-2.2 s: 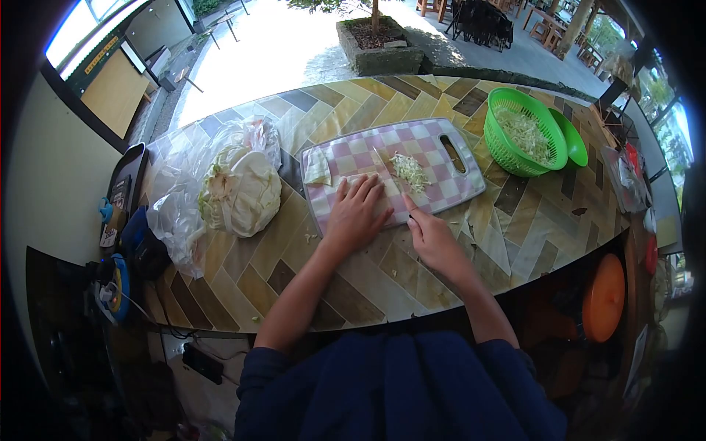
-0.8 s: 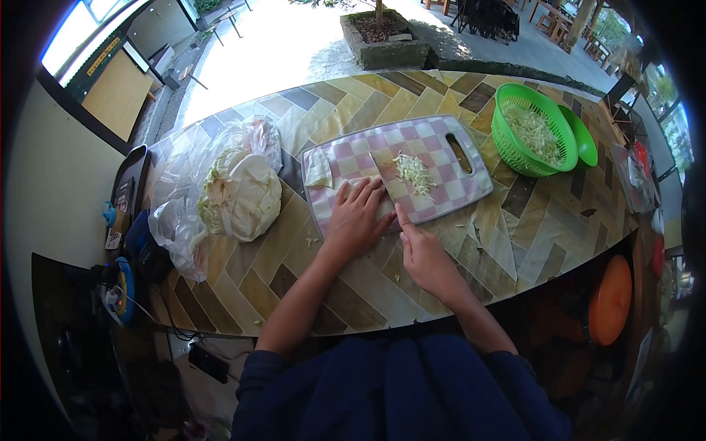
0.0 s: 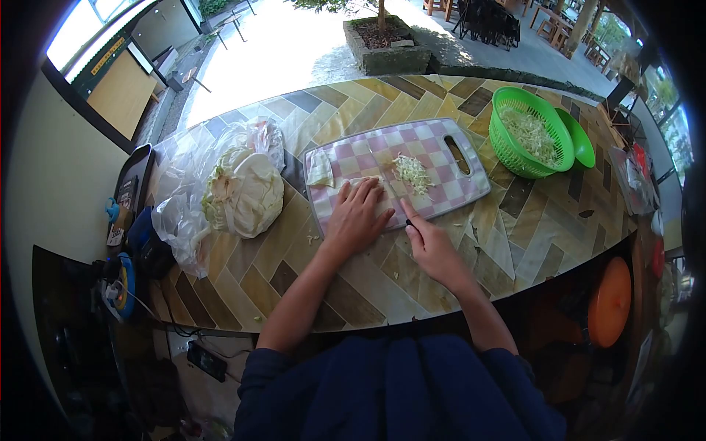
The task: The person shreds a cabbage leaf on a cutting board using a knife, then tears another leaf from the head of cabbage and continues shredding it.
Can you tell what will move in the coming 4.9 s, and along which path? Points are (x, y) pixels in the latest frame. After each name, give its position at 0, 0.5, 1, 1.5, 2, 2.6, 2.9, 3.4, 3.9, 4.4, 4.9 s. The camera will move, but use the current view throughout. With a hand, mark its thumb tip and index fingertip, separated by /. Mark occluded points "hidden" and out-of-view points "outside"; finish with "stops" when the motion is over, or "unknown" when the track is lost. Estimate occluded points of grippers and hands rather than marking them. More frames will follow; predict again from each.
black-handled kitchen knife: (395, 193) (393, 195) (398, 181) (391, 188) (380, 174) (410, 185) (409, 187) (399, 191) (398, 185) (412, 187) (411, 186)
folded cabbage leaf piece: (364, 183) (364, 184) (366, 184) (366, 184) (366, 184) (368, 167) (378, 189) (379, 189) (377, 189) stops
left hand: (391, 211)/(379, 189) (390, 212)/(378, 186) (394, 207)/(381, 187) (392, 210)/(381, 185) (390, 208)/(381, 185) (373, 173)/(371, 172) (386, 196)/(384, 188) (390, 201)/(388, 187) (385, 197)/(383, 189) (380, 184)/(380, 180) (384, 190)/(383, 183)
right hand: (409, 229)/(405, 200) (413, 230)/(402, 201) (417, 225)/(410, 196) (411, 226)/(404, 198) (401, 221)/(395, 191) (428, 223)/(422, 194) (430, 226)/(423, 198) (423, 235)/(413, 204) (419, 235)/(411, 204) (432, 227)/(425, 199) (432, 226)/(425, 197)

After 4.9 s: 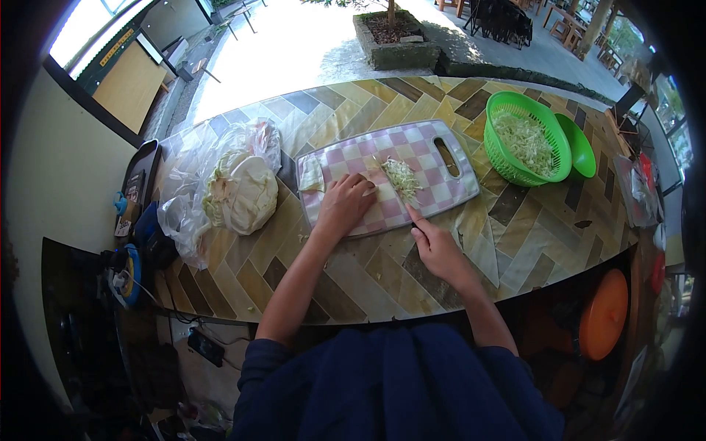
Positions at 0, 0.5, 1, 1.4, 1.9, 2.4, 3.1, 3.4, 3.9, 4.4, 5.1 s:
black-handled kitchen knife: (396, 192) (402, 187) (395, 198) (389, 201) (379, 191) (392, 191) (383, 198) (376, 185) (391, 193) (381, 202) (371, 184)
folded cabbage leaf piece: (364, 187) (368, 173) (373, 193) stops
left hand: (371, 194)/(371, 188) (370, 176)/(371, 170) (377, 210)/(382, 198) (377, 212)/(381, 197) (376, 210)/(379, 197) stops
right hand: (415, 232)/(409, 203) (420, 231)/(415, 202) (414, 240)/(408, 211) (410, 242)/(403, 213) (402, 235)/(394, 206) (407, 232)/(401, 201) (402, 244)/(397, 214) (391, 230)/(387, 200) (404, 230)/(400, 200) (397, 242)/(393, 212) (384, 223)/(383, 196)

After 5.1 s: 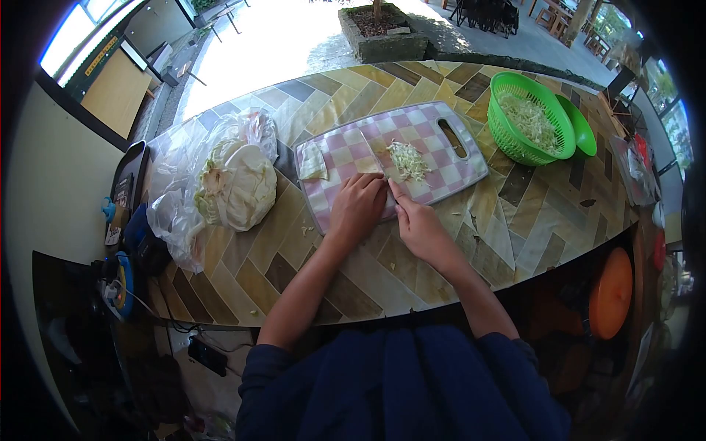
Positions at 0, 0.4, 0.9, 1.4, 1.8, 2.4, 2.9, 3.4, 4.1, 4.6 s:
black-handled kitchen knife: (379, 166) (397, 171) (396, 178) (387, 182) (380, 170) (389, 189) (387, 187) (386, 185) (386, 178) (384, 186)
right hand: (396, 208)/(392, 179) (412, 209)/(408, 178) (412, 218)/(411, 187) (404, 235)/(402, 199) (398, 220)/(396, 186) (407, 236)/(405, 200) stops

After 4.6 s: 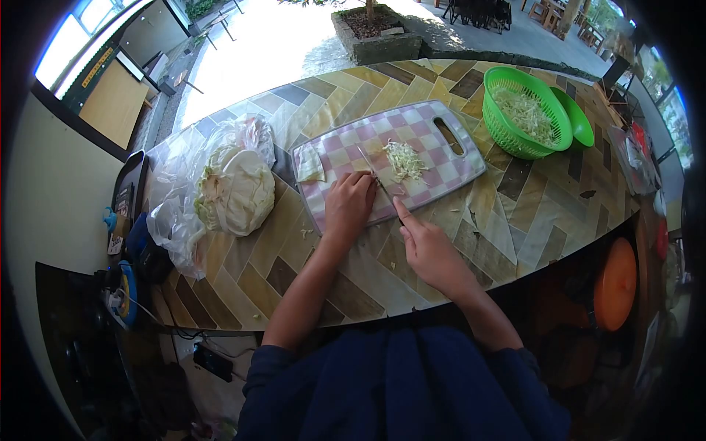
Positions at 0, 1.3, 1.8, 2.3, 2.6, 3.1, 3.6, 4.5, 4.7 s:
black-handled kitchen knife: (381, 185) (376, 175) (401, 172) (400, 185) (396, 186) (382, 169) (393, 179) (398, 173) (391, 176)
folded cabbage leaf piece: (370, 178) (370, 179) (380, 165) (380, 173) (378, 174) stops
left hand: (374, 185)/(371, 181) (374, 188)/(371, 183) (385, 169)/(381, 165) (382, 188)/(383, 180) stops
right hand: (403, 233)/(398, 196) (399, 229)/(392, 192) (417, 208)/(414, 179) (417, 226)/(413, 193) (414, 230)/(409, 197) (405, 223)/(397, 186) (418, 219)/(410, 185) stops

